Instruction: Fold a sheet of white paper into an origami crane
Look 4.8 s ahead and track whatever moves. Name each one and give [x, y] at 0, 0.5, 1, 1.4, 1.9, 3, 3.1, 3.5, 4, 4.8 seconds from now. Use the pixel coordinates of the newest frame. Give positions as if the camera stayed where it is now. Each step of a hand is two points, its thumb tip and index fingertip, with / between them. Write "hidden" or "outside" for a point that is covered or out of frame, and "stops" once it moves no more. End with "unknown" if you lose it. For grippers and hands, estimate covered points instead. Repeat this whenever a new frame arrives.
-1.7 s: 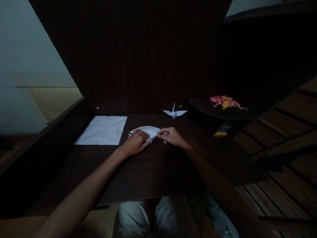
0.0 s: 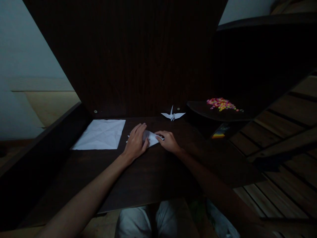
folded white origami paper: [149, 138] [147, 140] [147, 140] [146, 140] [148, 141] [148, 140] [148, 140] [149, 140] [148, 140] [142, 137]
left hand: [147, 139]/[148, 126] [139, 140]/[145, 132] [137, 141]/[143, 137] [136, 142]/[143, 137] [145, 141]/[146, 134] [150, 143]/[147, 134] [150, 144]/[147, 133] [149, 143]/[151, 134] [144, 142]/[150, 135] [149, 146]/[153, 138]
right hand: [157, 137]/[154, 135] [157, 137]/[155, 137] [157, 138]/[156, 138] [163, 140]/[154, 137] [161, 140]/[154, 138] [162, 141]/[157, 140] [161, 141]/[157, 140] [162, 141]/[158, 139] [163, 142]/[157, 139] [160, 142]/[159, 139]

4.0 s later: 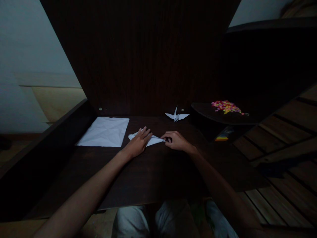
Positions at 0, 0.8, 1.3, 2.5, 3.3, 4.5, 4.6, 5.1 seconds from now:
folded white origami paper: [151, 139] [145, 136] [144, 135] [144, 135] [144, 136] [147, 137] [150, 139] [153, 143]
left hand: [147, 141]/[153, 134] [152, 146]/[156, 138] [150, 146]/[156, 137] [154, 147]/[157, 139] [154, 150]/[158, 142] [153, 141]/[157, 136] [154, 141]/[157, 139] [157, 142]/[157, 146]
right hand: [166, 142]/[160, 140] [163, 143]/[162, 140] [161, 143]/[159, 141] [161, 144]/[163, 146] [163, 145]/[162, 144] [158, 139]/[157, 135] [158, 138]/[158, 135] [156, 139]/[156, 139]

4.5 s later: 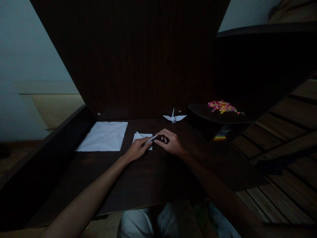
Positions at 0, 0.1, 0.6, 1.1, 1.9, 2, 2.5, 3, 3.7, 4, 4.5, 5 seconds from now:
folded white origami paper: [146, 139] [148, 141] [151, 145] [151, 146] [150, 146] [150, 146] [151, 146] [153, 147] stops
left hand: [152, 143]/[155, 138] [153, 143]/[156, 141] [155, 144]/[156, 148] [155, 144]/[155, 150] [156, 147]/[156, 152] [156, 147]/[156, 152] [156, 146]/[156, 143] [156, 145]/[155, 149] stops
right hand: [156, 141]/[156, 137] [156, 141]/[156, 137] [154, 141]/[154, 141] [154, 141]/[152, 140] [152, 143]/[150, 140] [153, 143]/[151, 142] [154, 141]/[154, 141] stops

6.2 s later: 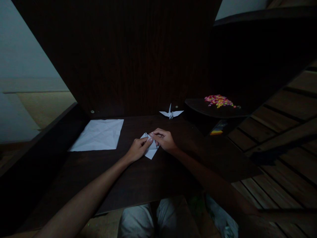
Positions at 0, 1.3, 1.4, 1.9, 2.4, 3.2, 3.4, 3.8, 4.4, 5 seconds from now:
folded white origami paper: [151, 147] [151, 148] [152, 149] [154, 151] [154, 152] [152, 148] stops
left hand: [152, 141]/[151, 149] [151, 140]/[153, 141] [152, 141]/[153, 141] [153, 143]/[155, 144] [154, 143]/[155, 143] [150, 139]/[149, 138] stops

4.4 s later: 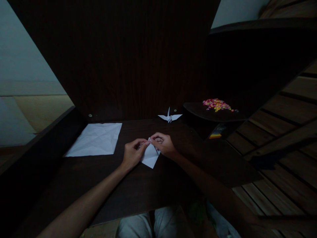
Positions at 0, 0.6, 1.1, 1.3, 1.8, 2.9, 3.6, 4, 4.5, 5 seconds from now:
folded white origami paper: [151, 153] [151, 154] [151, 155] [151, 153] [153, 154] [152, 149] [149, 149] [148, 145] stops
right hand: [149, 141]/[150, 141] [149, 141]/[149, 140] [150, 141]/[149, 141] [151, 140]/[150, 140] [151, 140]/[151, 140] [153, 136]/[153, 135] [150, 142]/[152, 144] [148, 144]/[152, 145] [149, 144]/[156, 147] [149, 149]/[153, 150]

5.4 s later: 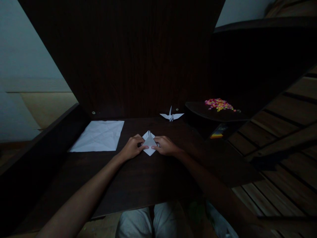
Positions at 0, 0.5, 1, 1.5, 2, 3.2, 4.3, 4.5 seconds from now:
left hand: [149, 147]/[145, 148] [149, 148]/[146, 148] [149, 148]/[151, 140] [149, 148]/[151, 139] [149, 146]/[150, 143] [143, 133]/[143, 142] [144, 133]/[148, 137] [143, 131]/[149, 137]
right hand: [152, 148]/[154, 147] [152, 149]/[156, 148] [151, 148]/[155, 148] [150, 148]/[155, 148] [152, 144]/[153, 142] [164, 136]/[155, 137] [154, 138]/[153, 138] [153, 139]/[153, 138]

